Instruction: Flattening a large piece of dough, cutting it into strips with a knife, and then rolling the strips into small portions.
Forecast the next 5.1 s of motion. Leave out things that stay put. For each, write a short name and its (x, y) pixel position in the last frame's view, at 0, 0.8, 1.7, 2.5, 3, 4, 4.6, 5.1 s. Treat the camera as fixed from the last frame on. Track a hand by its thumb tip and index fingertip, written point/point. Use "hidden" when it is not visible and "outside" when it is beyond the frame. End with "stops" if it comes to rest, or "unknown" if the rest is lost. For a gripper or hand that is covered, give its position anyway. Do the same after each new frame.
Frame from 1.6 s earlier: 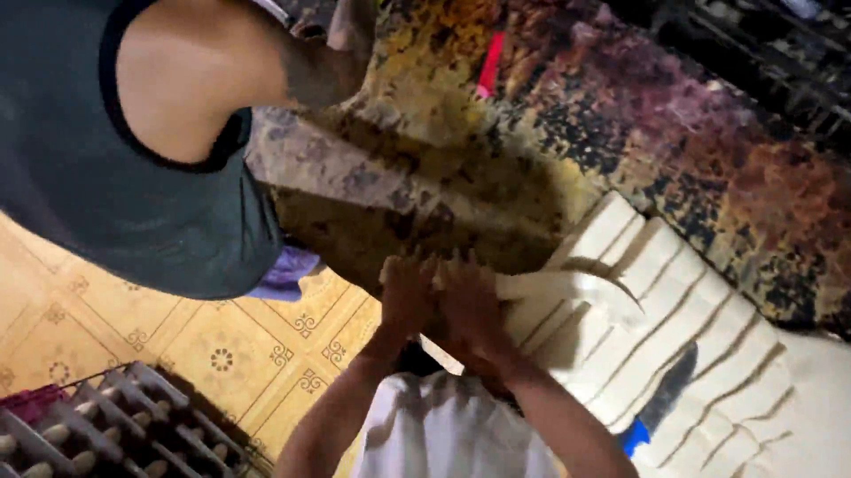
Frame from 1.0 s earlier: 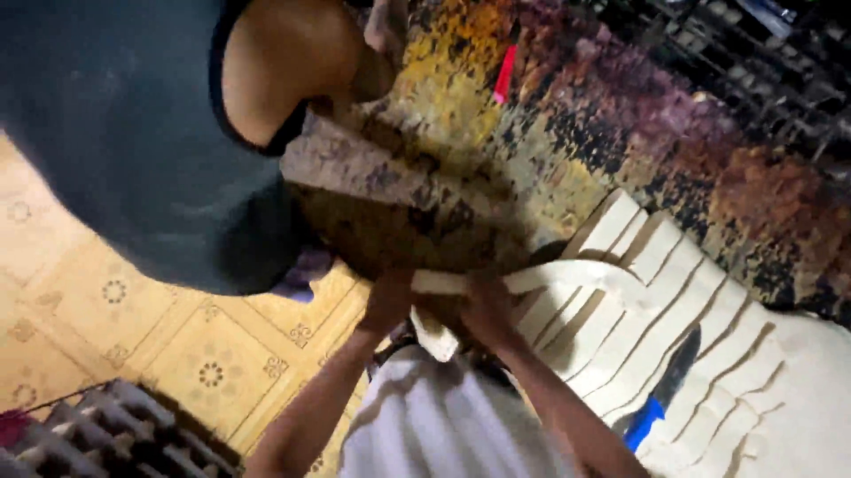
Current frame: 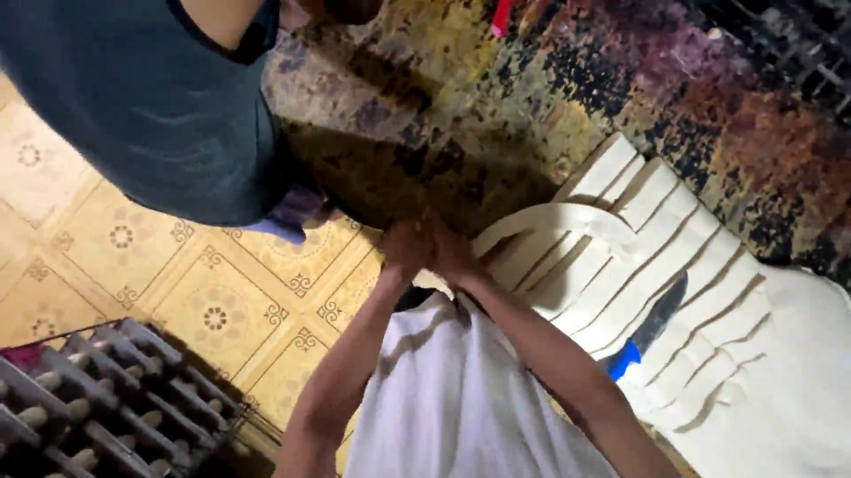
long dough strip: (512, 223) (518, 227) (521, 225) (534, 226) (540, 225) (546, 225) (557, 221) (565, 221)
small dough piece: hidden (432, 220) (402, 88) stops
small dough piece: hidden hidden (448, 231) (450, 101) stops
small dough piece: hidden hidden hidden hidden (442, 219) (388, 117) stops
small dough piece: hidden hidden hidden hidden hidden (460, 210) (442, 114) (442, 114)
left hand: (429, 203)/(425, 223) (445, 203)/(439, 221) (450, 215)/(440, 241) (462, 237)/(458, 242) (450, 220)/(444, 227) (457, 203)/(451, 219) (498, 249)/(491, 221) (506, 228)/(498, 215)
right hand: (418, 254)/(424, 216) (441, 267)/(450, 261) (443, 257)/(455, 253) (458, 260)/(468, 224) (457, 264)/(464, 266) (456, 275)/(461, 270) (486, 250)/(482, 221) (494, 242)/(494, 224)

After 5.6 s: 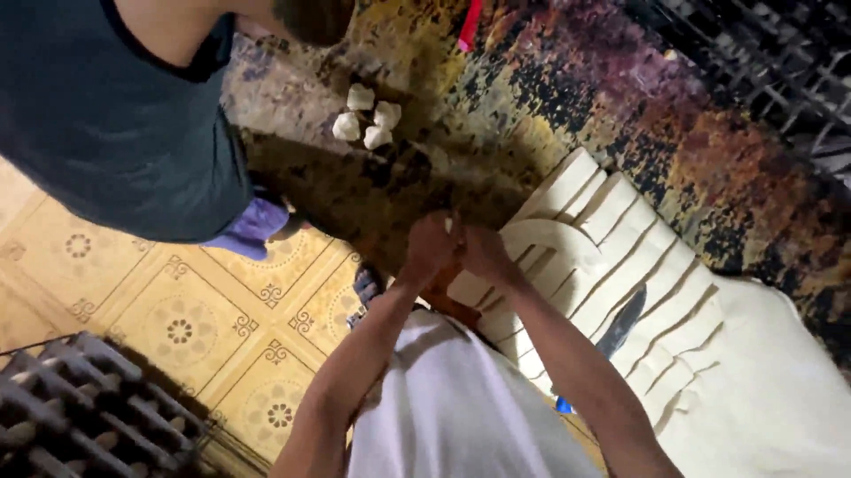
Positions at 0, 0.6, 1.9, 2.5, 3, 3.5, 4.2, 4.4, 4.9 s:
long dough strip: (521, 234) (521, 245) (508, 258) (495, 260) (477, 242) (470, 247) (464, 244) (444, 243) (456, 253)
small dough piece: (448, 224) (398, 82) stops
small dough piece: hidden hidden hidden (461, 231) (410, 139) (408, 125) stops
small dough piece: hidden hidden hidden hidden hidden (439, 232) (418, 155) (442, 125) (442, 125)
left hand: (457, 213)/(452, 228) (457, 247)/(456, 244) (445, 247)/(454, 230) (473, 226)/(465, 234) (428, 204)/(412, 152) (440, 229)/(435, 219) (442, 193)/(423, 161) (428, 233)/(417, 194) (436, 239)/(431, 234)
right hand: (454, 244)/(463, 250) (446, 263)/(455, 234) (468, 267)/(459, 230) (467, 258)/(470, 235) (444, 209)/(460, 180) (457, 254)/(445, 217) (443, 234)/(454, 224) (431, 236)/(419, 206) (450, 262)/(440, 233)

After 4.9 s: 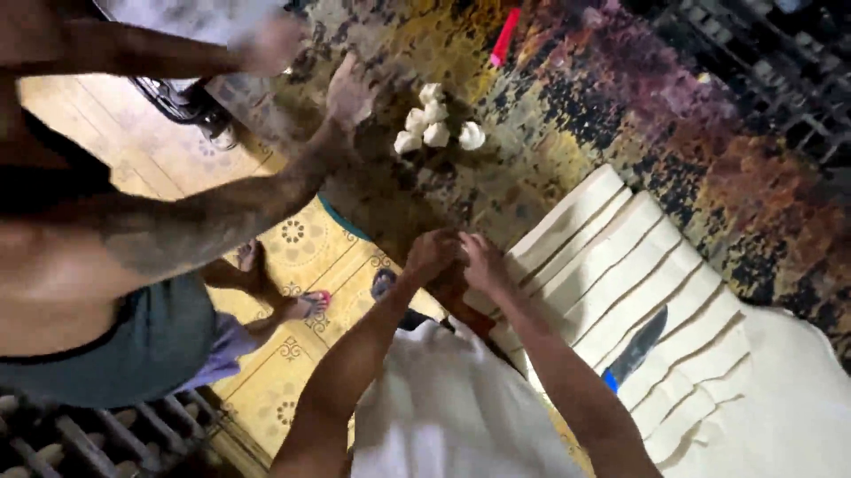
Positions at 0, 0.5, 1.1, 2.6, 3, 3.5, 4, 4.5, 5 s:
long dough strip: (475, 259) (473, 261) (457, 261) (464, 265) (467, 291) (441, 284) (452, 287) hidden hidden
long dough strip: (565, 252) (565, 252) (565, 252) (565, 252) (565, 252) (565, 252) (565, 252) (565, 252) (527, 227)
small dough piece: hidden (450, 233) (415, 104) (415, 104) (415, 104) hidden hidden hidden hidden
small dough piece: hidden hidden hidden hidden hidden (445, 235) (452, 115) stops
left hand: (456, 244)/(452, 239) (456, 228)/(448, 240) (449, 258)/(450, 235) (448, 241)/(444, 214) (472, 264)/(463, 266) (442, 237)/(430, 247) (447, 292)/(451, 278) (538, 219)/(531, 210) (517, 208)/(514, 187)
right hand: (469, 267)/(461, 238) (463, 259)/(462, 258) (444, 266)/(451, 235) (453, 274)/(458, 231) (452, 310)/(467, 263) (420, 293)/(428, 289) (454, 280)/(476, 264) (563, 296)/(560, 286) (481, 282)/(533, 261)

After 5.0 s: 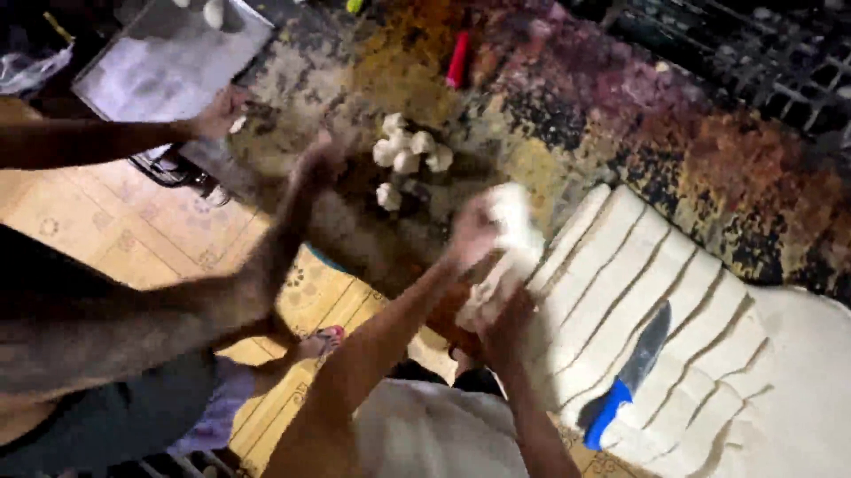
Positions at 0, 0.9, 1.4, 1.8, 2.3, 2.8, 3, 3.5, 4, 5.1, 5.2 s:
long dough strip: (512, 246) (500, 285) (486, 257) (487, 285) (502, 286) (502, 288) (506, 293) (503, 290) (508, 287) (515, 288) (515, 290)
small dough piece: hidden hidden hidden hidden hidden (421, 276) (394, 221) (367, 186) (367, 186) hidden hidden
small dough piece: hidden hidden hidden hidden hidden hidden hidden hidden (427, 283) (422, 182) (422, 182)
left hand: (498, 228)/(494, 208) (446, 316)/(442, 276) (412, 216)/(390, 189) (399, 292)/(397, 268) (416, 298)/(414, 296) (426, 275)/(422, 278) (416, 259)/(395, 226) (432, 307)/(430, 295) (427, 285)/(426, 292) (442, 280)/(436, 290) (434, 270)/(427, 278)
right hand: (472, 310)/(521, 280) (537, 304)/(535, 272) (436, 236)/(453, 206) (420, 303)/(424, 269) (410, 342)/(407, 294) (423, 324)/(426, 308) (414, 292)/(428, 266) (418, 319)/(431, 317) (433, 316)/(438, 311) (454, 317)/(456, 316) (434, 324)/(443, 319)

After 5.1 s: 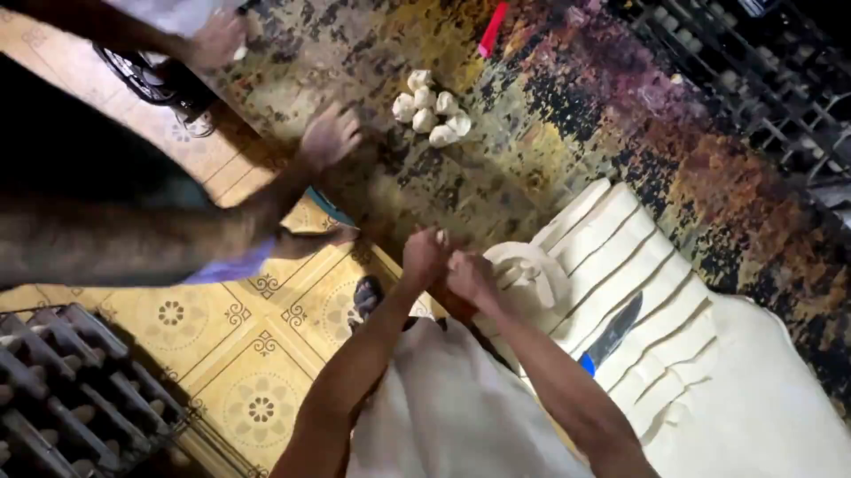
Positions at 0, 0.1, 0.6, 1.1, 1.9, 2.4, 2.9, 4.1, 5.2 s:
long dough strip: (516, 252) (519, 252) (522, 261) (522, 261) (531, 268) (526, 273) (507, 274) (497, 263) (480, 271)
small dough piece: (440, 238) (436, 225) (397, 129) stops
small dough piece: hidden hidden hidden (452, 242) (418, 148) stops
small dough piece: hidden hidden hidden hidden hidden (470, 242) (433, 151) (452, 156) (452, 156)
left hand: (448, 233)/(440, 243) (442, 222)/(433, 230) (453, 260)/(452, 244) (464, 240)/(454, 252) (464, 261)/(467, 249) (479, 239)/(469, 250) (451, 231)/(441, 193) (462, 216)/(448, 175) (463, 237)/(454, 246)
right hand: (454, 270)/(455, 270) (437, 272)/(445, 269) (467, 275)/(457, 249) (472, 266)/(465, 251) (481, 287)/(477, 262) (484, 267)/(480, 259) (469, 227)/(462, 212) (472, 243)/(477, 243) (448, 265)/(459, 255)

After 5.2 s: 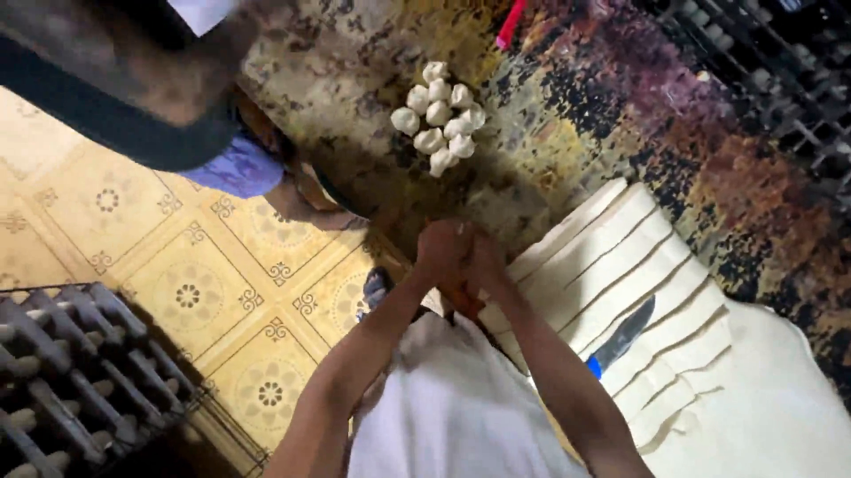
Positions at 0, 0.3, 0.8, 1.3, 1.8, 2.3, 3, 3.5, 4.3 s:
long dough strip: (484, 266) (471, 266) (473, 260) (476, 265) (454, 262) (470, 270) (456, 285) hidden hidden
long dough strip: (568, 228) (568, 228) (568, 228) (568, 228) (568, 228) (568, 228) (568, 228) (568, 228) (587, 231)
left hand: (468, 230)/(459, 239) (451, 229)/(439, 234) (460, 250)/(454, 239) (470, 238)/(464, 249) (446, 204)/(440, 217) (467, 276)/(467, 259) (453, 269)/(439, 279) (450, 226)/(451, 195) (559, 235)/(557, 229)
right hand: (452, 258)/(464, 248) (433, 268)/(456, 275) (443, 275)/(455, 245) (455, 256)/(460, 240) (445, 278)/(447, 280) (469, 291)/(463, 264) (443, 297)/(451, 297) (465, 250)/(469, 257) (643, 259)/(657, 245)

